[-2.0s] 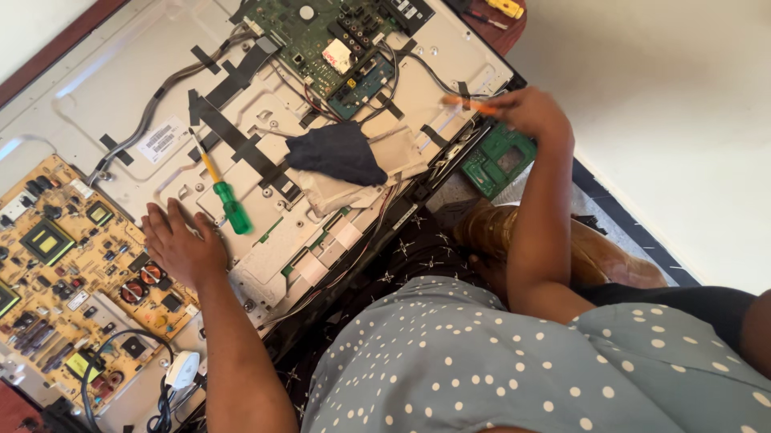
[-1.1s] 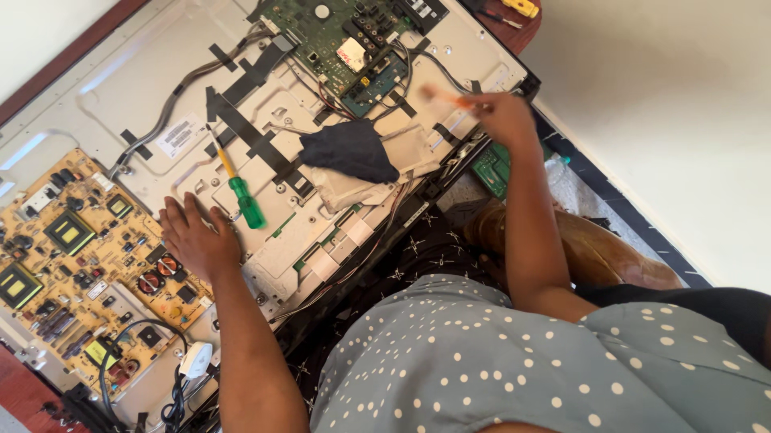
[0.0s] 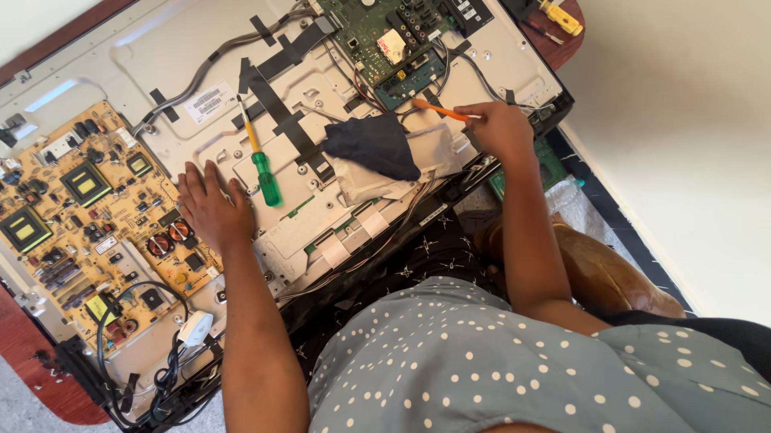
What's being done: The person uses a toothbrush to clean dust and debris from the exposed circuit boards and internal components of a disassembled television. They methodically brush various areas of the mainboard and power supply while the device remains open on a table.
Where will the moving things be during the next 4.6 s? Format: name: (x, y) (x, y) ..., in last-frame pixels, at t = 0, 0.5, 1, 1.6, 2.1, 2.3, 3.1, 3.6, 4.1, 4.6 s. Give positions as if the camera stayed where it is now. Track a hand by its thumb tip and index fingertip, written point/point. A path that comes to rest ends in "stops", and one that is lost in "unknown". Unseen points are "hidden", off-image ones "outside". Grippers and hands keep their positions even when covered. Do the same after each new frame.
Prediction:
orange toothbrush: (447, 113) (475, 101) (461, 102) (485, 102) (517, 91) (523, 85) (548, 87) (570, 90) (400, 75) (382, 84)
right hand: (463, 126)/(453, 113) (488, 115)/(482, 100) (482, 112)/(474, 99) (519, 108)/(511, 92) (540, 98)/(537, 82) (537, 104)/(538, 88) (573, 96)/(571, 87) (596, 107)/(595, 92) (417, 86)/(409, 72) (401, 95)/(390, 83)

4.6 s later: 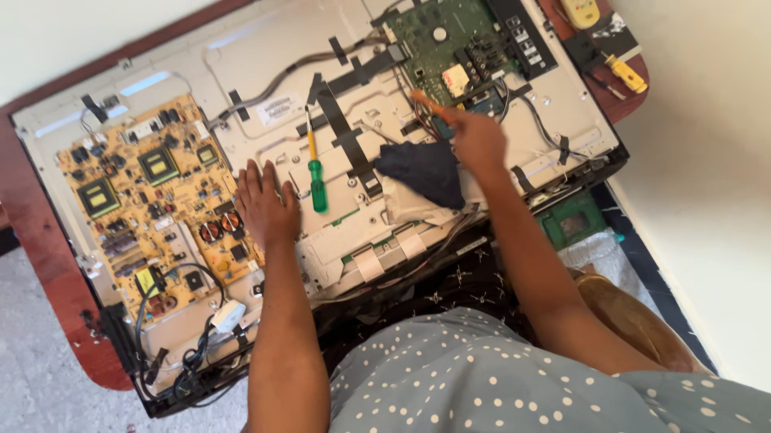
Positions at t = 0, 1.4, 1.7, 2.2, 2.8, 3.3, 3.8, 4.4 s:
orange toothbrush: (440, 111) (450, 105) (444, 120) (482, 149) (503, 130) (501, 119) (480, 126) (504, 132)
right hand: (456, 123)/(447, 111) (466, 118)/(457, 106) (456, 130)/(448, 116) (499, 153)/(490, 142) (516, 146)/(509, 128) (524, 137)/(518, 119) (498, 141)/(492, 123) (528, 145)/(521, 129)

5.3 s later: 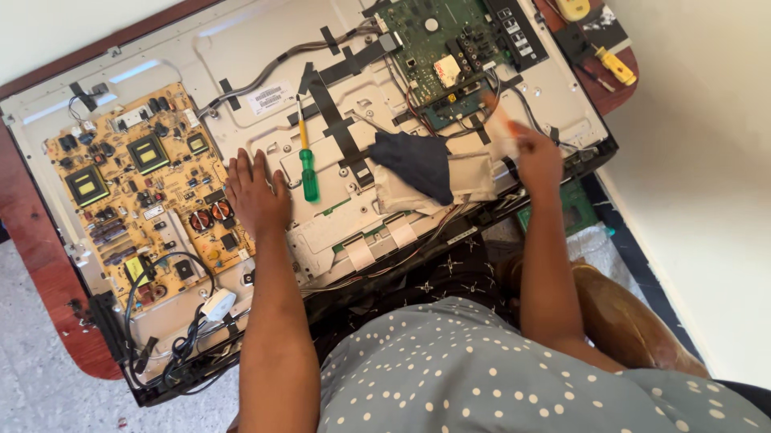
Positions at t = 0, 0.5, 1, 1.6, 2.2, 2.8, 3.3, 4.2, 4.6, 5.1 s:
orange toothbrush: (507, 120) (437, 114) (420, 100) (429, 82) (413, 13) (296, 57) outside (256, 26) outside (301, 53)
right hand: (518, 143)/(515, 126) (452, 125)/(444, 112) (435, 111)/(428, 97) (452, 82)/(435, 71) (440, 21)/(429, 5) (322, 68)/(305, 53) (374, 2)/outside (271, 34)/(261, 30) outside (333, 57)/(324, 48)

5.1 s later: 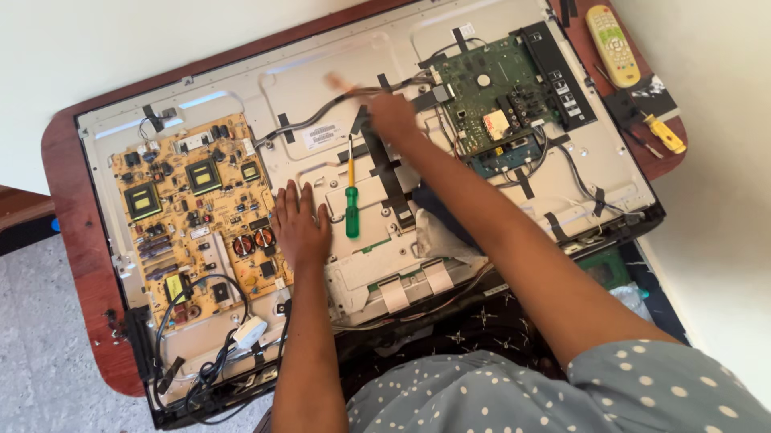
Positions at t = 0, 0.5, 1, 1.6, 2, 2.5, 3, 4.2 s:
orange toothbrush: (354, 93) (353, 113) (381, 127) (379, 126) (377, 126) (367, 147) (421, 143) (467, 111)
green-handled screwdriver: (352, 186) (352, 186) (352, 186) (352, 186) (352, 186) (352, 186) (352, 186) (291, 201)
left hand: (322, 206)/(307, 184) (321, 207)/(305, 184) (320, 207)/(304, 184) (319, 207)/(303, 184) (317, 205)/(302, 183) (318, 203)/(303, 181) (324, 193)/(314, 180) (309, 209)/(314, 198)
right hand: (383, 98)/(375, 90) (367, 118)/(359, 111) (404, 148)/(386, 128) (403, 146)/(390, 125) (397, 135)/(382, 121) (375, 172)/(385, 174) (435, 173)/(437, 171) (481, 133)/(476, 115)

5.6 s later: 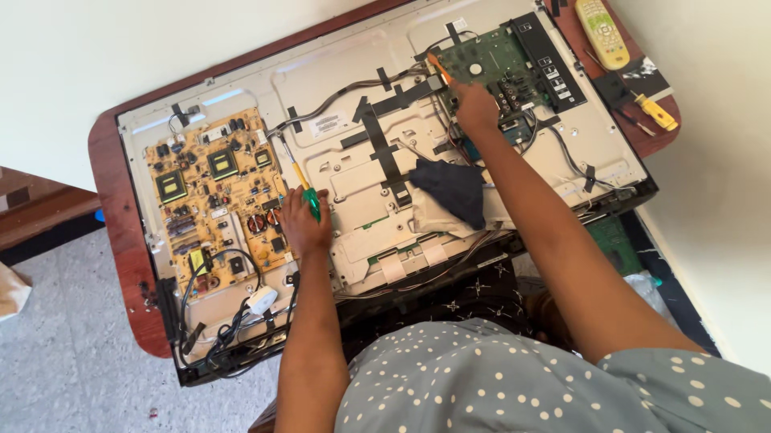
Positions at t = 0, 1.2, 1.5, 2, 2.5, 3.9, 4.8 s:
orange toothbrush: (445, 76) (466, 71) (470, 75) (476, 78) (526, 55) (522, 72) (478, 104)
right hand: (467, 103)/(453, 84) (491, 95)/(470, 78) (484, 107)/(476, 82) (491, 110)/(485, 88) (541, 81)/(532, 59) (532, 86)/(525, 69) (500, 120)/(488, 106)

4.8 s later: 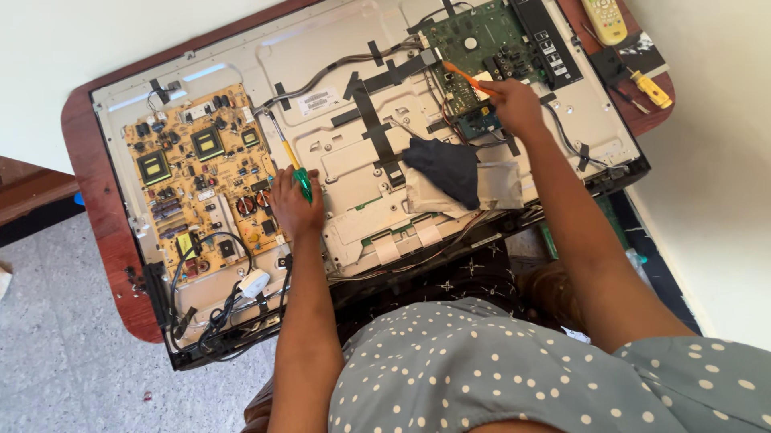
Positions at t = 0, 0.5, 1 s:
right hand: (494, 98)/(481, 82) (478, 90)/(466, 75) (499, 105)/(489, 88)

